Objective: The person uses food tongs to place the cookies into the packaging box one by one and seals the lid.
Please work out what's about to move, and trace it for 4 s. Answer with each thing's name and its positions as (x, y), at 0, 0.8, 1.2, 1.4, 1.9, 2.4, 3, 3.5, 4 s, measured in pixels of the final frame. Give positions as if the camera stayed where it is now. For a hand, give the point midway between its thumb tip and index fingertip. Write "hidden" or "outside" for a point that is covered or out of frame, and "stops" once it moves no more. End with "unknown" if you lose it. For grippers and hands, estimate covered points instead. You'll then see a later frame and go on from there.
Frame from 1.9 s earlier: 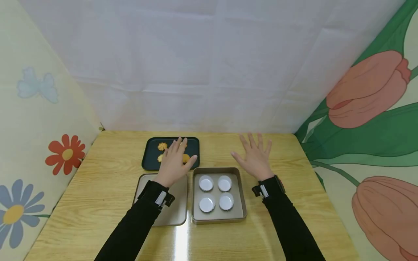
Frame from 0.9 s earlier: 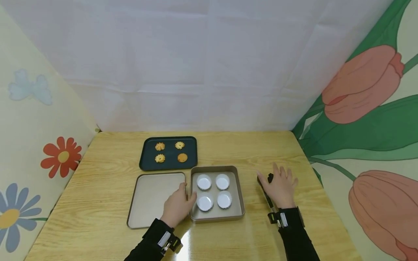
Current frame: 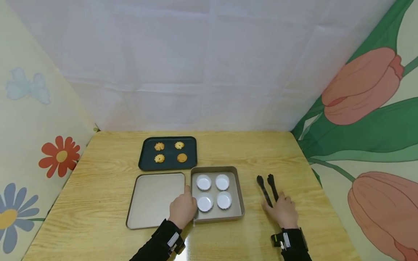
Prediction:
black-tipped metal food tongs: (273, 201) (274, 201) (273, 188) (262, 170) (210, 143) (190, 141) (187, 141) (187, 142) (191, 141)
right hand: (268, 200) (270, 207) (269, 190) (256, 172) (205, 146) (190, 146) (188, 151) (188, 149) (192, 148)

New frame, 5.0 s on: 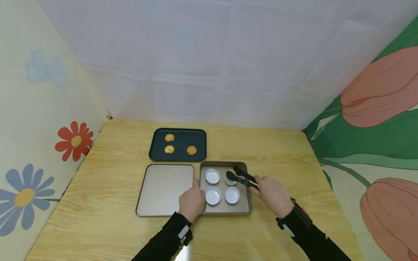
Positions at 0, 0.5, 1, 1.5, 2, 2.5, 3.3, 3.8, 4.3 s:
black-tipped metal food tongs: (255, 183) (253, 185) (254, 184) (243, 159) (210, 147) (206, 147) (203, 147) (205, 146) (221, 142)
round orange cookie: (191, 150) (191, 150) (191, 150) (191, 150) (191, 150) (191, 150) (190, 149) (192, 148) (198, 138)
right hand: (249, 187) (247, 188) (249, 187) (234, 160) (207, 152) (203, 153) (201, 152) (202, 151) (215, 148)

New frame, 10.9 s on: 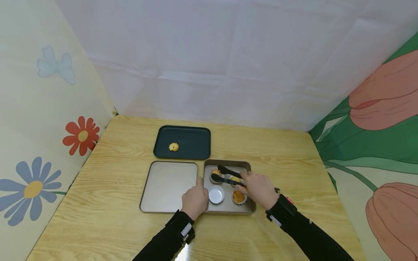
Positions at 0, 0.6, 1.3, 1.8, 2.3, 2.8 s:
black-tipped metal food tongs: (241, 181) (243, 171) (199, 137) (192, 142) stops
right hand: (234, 183) (234, 171) (190, 141) (186, 146) stops

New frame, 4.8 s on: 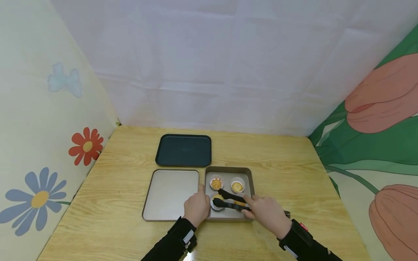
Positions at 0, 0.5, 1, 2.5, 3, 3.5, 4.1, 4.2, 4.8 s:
black-tipped metal food tongs: (248, 205) (248, 205) (259, 188) (284, 191) stops
right hand: (238, 207) (237, 207) (251, 187) (281, 191) (279, 193) (279, 194) stops

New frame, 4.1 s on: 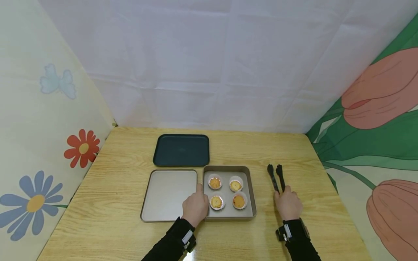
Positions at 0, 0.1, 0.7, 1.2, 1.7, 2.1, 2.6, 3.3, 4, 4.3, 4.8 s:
square metal box lid: (170, 195) (170, 195) (170, 195) (170, 195) (170, 195) (170, 195) (170, 195) (168, 188) (184, 160) (204, 160) (219, 165)
left hand: (197, 191) (197, 191) (196, 191) (192, 191) (186, 205) (189, 213) (189, 217) (181, 205) (176, 187) (184, 187) (189, 189)
right hand: (276, 193) (276, 194) (277, 194) (276, 194) (277, 192) (278, 186) (274, 184) (251, 182) (224, 181) (219, 174) (230, 168)

